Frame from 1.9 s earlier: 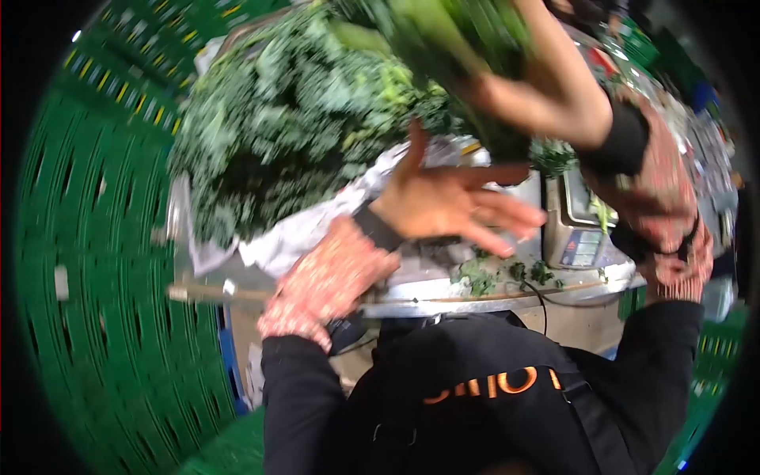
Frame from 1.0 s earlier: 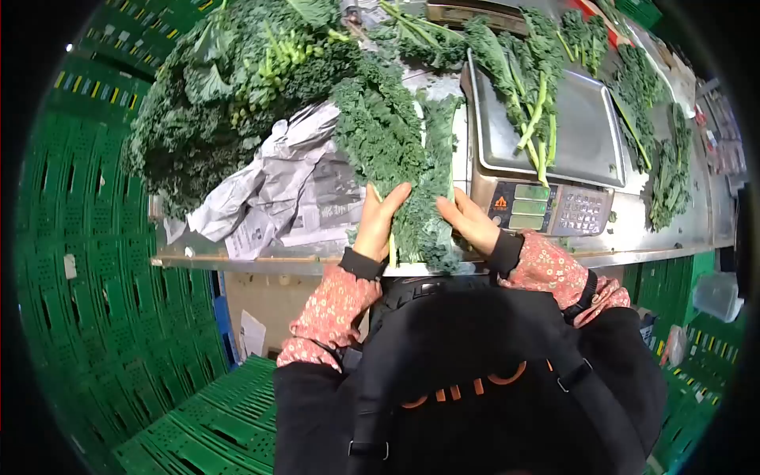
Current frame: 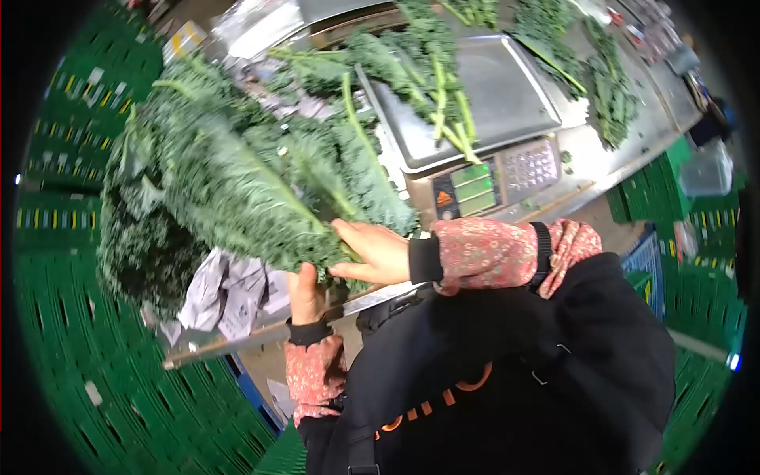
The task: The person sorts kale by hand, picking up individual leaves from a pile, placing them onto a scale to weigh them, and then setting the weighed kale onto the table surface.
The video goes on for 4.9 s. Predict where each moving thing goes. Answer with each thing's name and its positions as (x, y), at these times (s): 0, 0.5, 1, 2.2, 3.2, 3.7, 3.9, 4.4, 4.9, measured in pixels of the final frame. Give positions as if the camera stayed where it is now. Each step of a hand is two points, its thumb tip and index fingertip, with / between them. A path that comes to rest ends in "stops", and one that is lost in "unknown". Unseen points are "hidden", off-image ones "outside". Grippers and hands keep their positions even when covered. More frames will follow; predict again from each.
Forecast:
handful of kale leaves: (249, 220) (255, 214) (278, 222) (265, 233) (267, 225) (268, 242) (275, 235) (258, 240) (290, 226)
curly kale leaf: (249, 178) (267, 176) (277, 180) (506, 72) stops
small kale sprig: hidden hidden hidden (446, 218) (446, 218) (446, 218) (439, 204) hidden hidden
bundle of kale stalks: (433, 65) (433, 65) (433, 65) (433, 65) (433, 65) (444, 50) (447, 58) stops
left hand: (303, 265)/(305, 231) (332, 243)/(316, 219) (333, 240)/(318, 218) (307, 252)/(299, 241) (311, 254)/(292, 236) (310, 263)/(292, 245) (312, 259)/(296, 241) (303, 262)/(284, 246) (302, 272)/(272, 255)
right hand: (337, 273)/(333, 230) (355, 238)/(353, 207) (356, 220)/(350, 180) (535, 88)/(557, 73) (438, 117)/(460, 79) (476, 133)/(463, 100) (451, 232)/(436, 224) (399, 262)/(368, 265) (448, 118)/(456, 112)

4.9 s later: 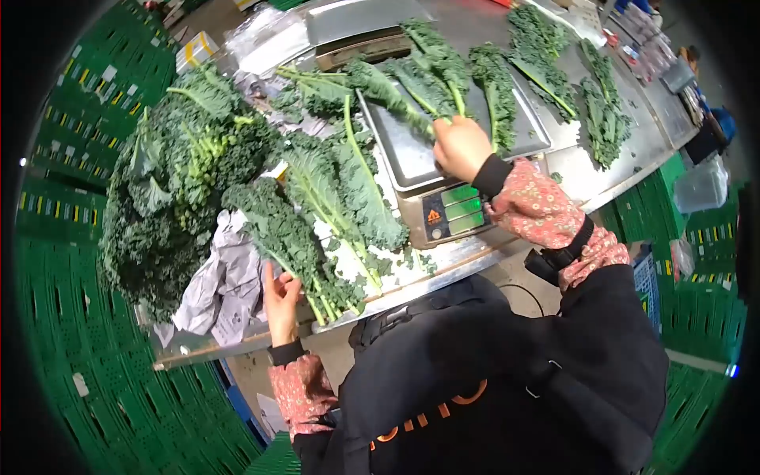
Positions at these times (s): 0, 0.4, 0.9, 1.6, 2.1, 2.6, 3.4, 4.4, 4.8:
thick-stemmed kale leaf: (392, 95) (374, 120) (340, 148) (346, 179) stops
short curly kale leaf: (271, 252) (264, 259) (258, 256) (279, 223) (439, 108) (426, 137) (426, 137) hidden hidden
bundle of kale stalks: (437, 69) (437, 69) (437, 69) (437, 69) (437, 69) (437, 69) (445, 78) outside outside
left hand: (296, 282)/(269, 264) (294, 277)/(286, 269) (271, 281)/(264, 276) (295, 264)/(277, 243) (301, 259)/(296, 240) (293, 261)/(289, 243) (290, 260)/(287, 243) (308, 236)/(282, 237) unknown
right hand: (439, 140)/(447, 133) (443, 128)/(450, 116) (399, 178)/(410, 167) (341, 278)/(323, 238) (484, 125)/(499, 97) (522, 105)/(553, 83) (474, 142)/(487, 89) (515, 52)/(531, 24) unknown

